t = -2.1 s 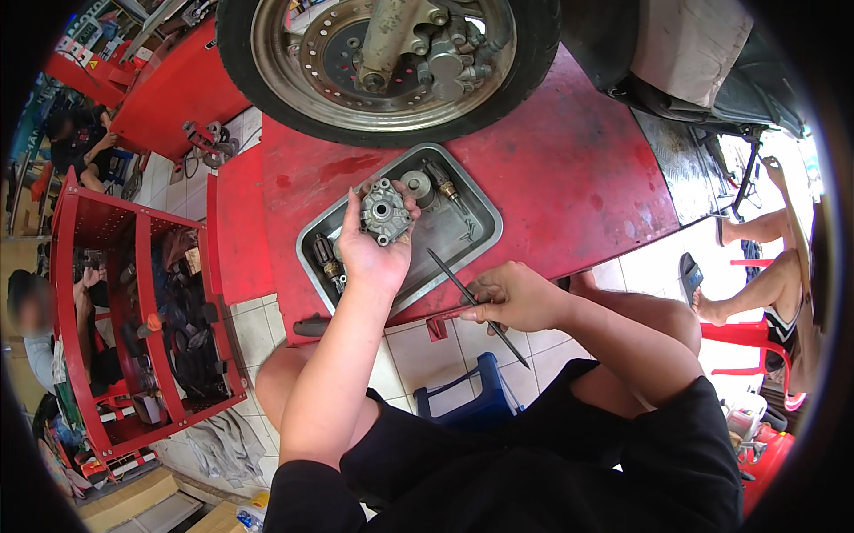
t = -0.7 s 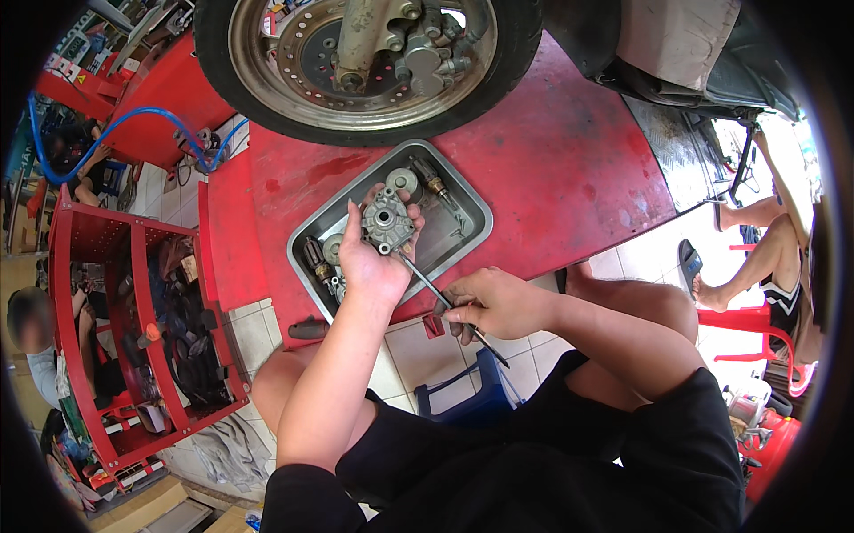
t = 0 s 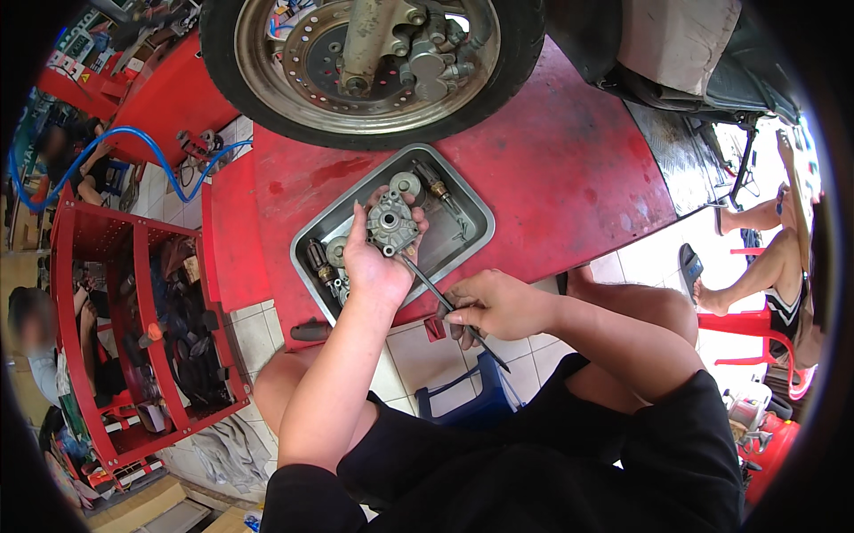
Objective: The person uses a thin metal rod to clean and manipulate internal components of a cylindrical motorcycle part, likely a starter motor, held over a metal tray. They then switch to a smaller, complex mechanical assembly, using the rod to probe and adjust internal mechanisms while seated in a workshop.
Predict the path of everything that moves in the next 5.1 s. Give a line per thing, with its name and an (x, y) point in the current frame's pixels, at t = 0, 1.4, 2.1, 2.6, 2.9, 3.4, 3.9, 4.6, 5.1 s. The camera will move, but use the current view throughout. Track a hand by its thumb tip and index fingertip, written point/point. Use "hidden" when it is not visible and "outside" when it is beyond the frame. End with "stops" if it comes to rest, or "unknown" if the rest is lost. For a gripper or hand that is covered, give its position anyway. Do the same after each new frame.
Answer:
gray metal starter motor end housing: (391, 224) (409, 236) stops
thin dark metal rod: (455, 313) (454, 341) (456, 337) (458, 337) (460, 334) (468, 339) (461, 338) stops
left hand: (356, 203)/(387, 188) (375, 212)/(407, 198) (373, 211)/(404, 195) (370, 210)/(402, 195) (370, 210)/(401, 195) (374, 212)/(405, 197) stops
right hand: (454, 318)/(453, 322) (453, 335)/(440, 335) (454, 335)/(435, 326) (451, 334)/(442, 329) (442, 335)/(451, 338) (458, 350)/(439, 333) (453, 338)/(439, 326) (456, 343)/(435, 325) (448, 339)/(437, 334)

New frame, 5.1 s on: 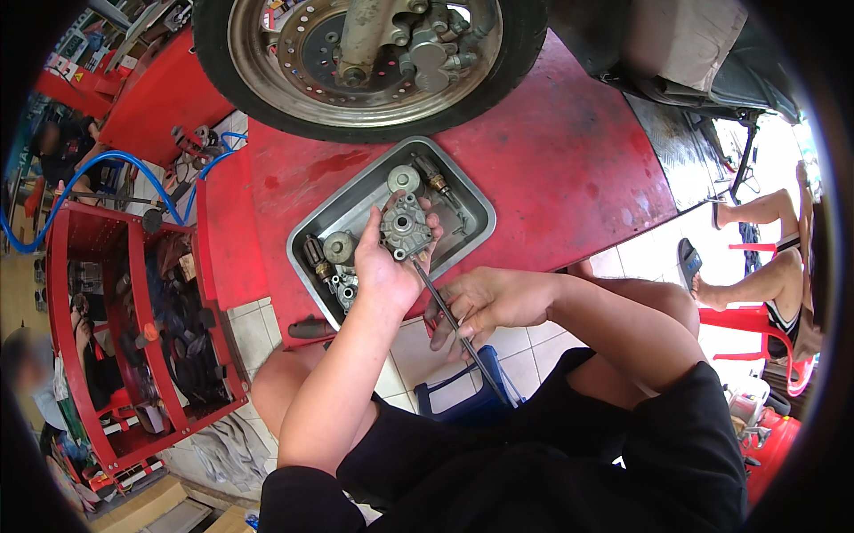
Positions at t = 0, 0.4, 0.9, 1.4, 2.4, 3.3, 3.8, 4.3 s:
gray metal starter motor end housing: (404, 227) (402, 226) (400, 221) (376, 210) (291, 240) (319, 252) (371, 261) (450, 254)
thin dark metal rod: (460, 333) (461, 329) (466, 322) (488, 297) (519, 214) (431, 271) (449, 272) hidden
right hand: (450, 337)/(439, 331) (446, 324)/(443, 320) (449, 325)/(451, 321) (465, 279)/(473, 289) (506, 203)/(496, 207) (455, 289)/(452, 271) (455, 282)/(445, 269) (493, 246)/(477, 234)

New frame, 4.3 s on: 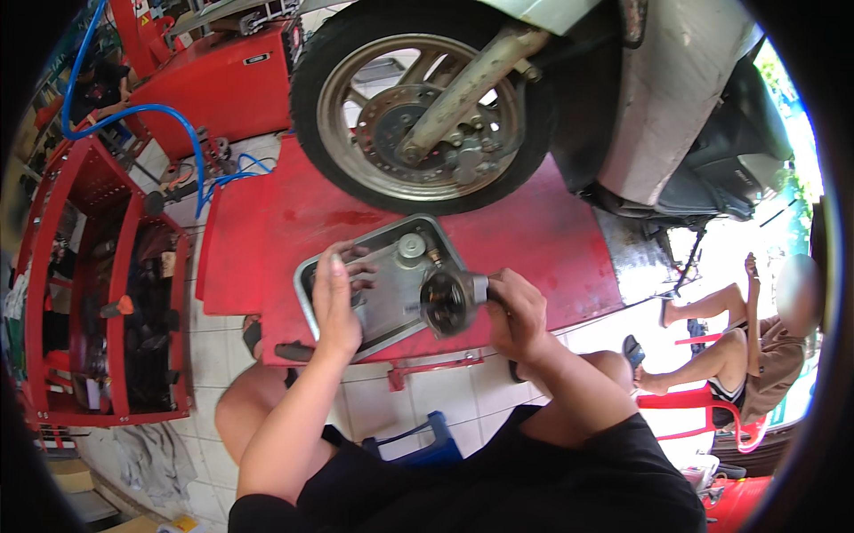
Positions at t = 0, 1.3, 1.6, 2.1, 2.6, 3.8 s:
gray metal starter motor end housing: (450, 300) (432, 319) stops
left hand: (335, 260)/(355, 243) (434, 348)/(402, 294) (435, 348)/(404, 295) (433, 348)/(401, 292) stops
right hand: (481, 300)/(474, 287) (461, 307)/(453, 291) (464, 311)/(454, 300) (468, 307)/(455, 293) (469, 304)/(456, 292) (474, 303)/(458, 290)

